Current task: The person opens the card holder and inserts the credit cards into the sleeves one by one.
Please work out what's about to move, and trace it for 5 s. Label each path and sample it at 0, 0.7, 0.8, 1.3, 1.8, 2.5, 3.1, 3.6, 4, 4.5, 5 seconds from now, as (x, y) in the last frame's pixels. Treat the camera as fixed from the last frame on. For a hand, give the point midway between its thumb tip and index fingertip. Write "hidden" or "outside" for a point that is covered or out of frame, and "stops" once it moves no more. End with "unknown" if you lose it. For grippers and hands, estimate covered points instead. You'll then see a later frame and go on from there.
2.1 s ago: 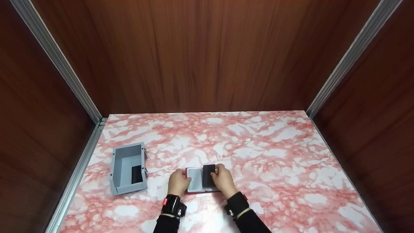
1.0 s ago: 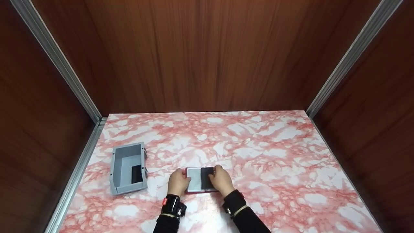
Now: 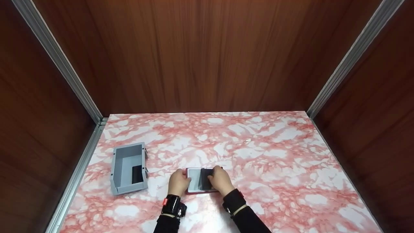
black credit card: (205, 179) (200, 179) (199, 179) stops

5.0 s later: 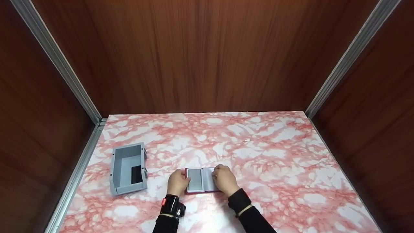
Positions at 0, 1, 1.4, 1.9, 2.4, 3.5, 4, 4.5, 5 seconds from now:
right hand: (217, 174) (209, 175) (206, 175) (206, 175) (206, 175) (207, 171) (213, 173) (217, 176) (221, 176)

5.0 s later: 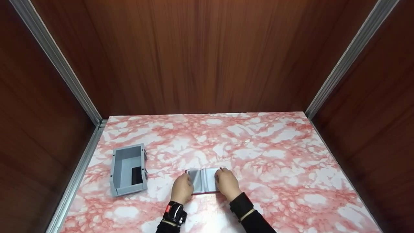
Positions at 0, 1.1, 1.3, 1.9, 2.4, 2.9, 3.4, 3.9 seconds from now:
left hand: (193, 181) (188, 176) (184, 172) (160, 160) (141, 160) (136, 167) (137, 169) (137, 170)

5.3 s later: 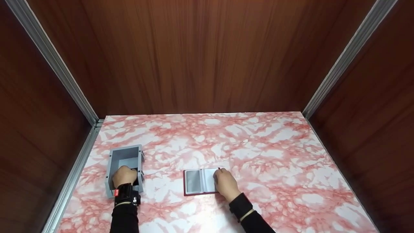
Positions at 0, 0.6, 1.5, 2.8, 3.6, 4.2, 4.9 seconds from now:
black credit card: (136, 177) (136, 177) (135, 175) (129, 158) (149, 157) (171, 160) (193, 164)
left hand: (135, 171) (135, 171) (135, 171) (126, 151) (147, 149) (169, 153) (191, 157)
right hand: (219, 177) (220, 176) (220, 176) (220, 177) (219, 178) (216, 174) (215, 161)

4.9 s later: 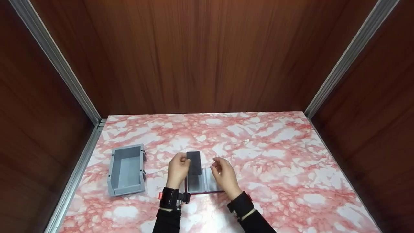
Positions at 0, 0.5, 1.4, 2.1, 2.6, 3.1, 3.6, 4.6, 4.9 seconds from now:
black credit card: (194, 163) (203, 167) (206, 168) (209, 170) (210, 172) (210, 172) (209, 173) (207, 177) (205, 178)
left hand: (192, 156) (201, 160) (203, 162) (192, 164) (188, 170) (189, 173) stops
right hand: (216, 160) (213, 160) (214, 161) (217, 163) (218, 165) (219, 166) (218, 166) (216, 170) (215, 171)

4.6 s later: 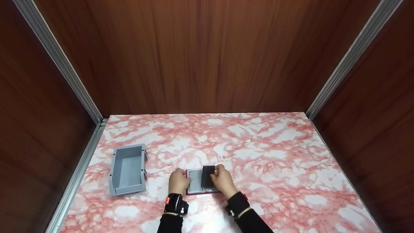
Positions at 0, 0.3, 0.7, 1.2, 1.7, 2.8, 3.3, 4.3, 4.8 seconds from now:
black credit card: (208, 177) (206, 178) (206, 178) (204, 180) (200, 180) (196, 181) stops
right hand: (217, 170) (216, 171) (215, 172) (213, 172) (209, 172) (207, 175) (211, 172) (228, 167) (231, 171)

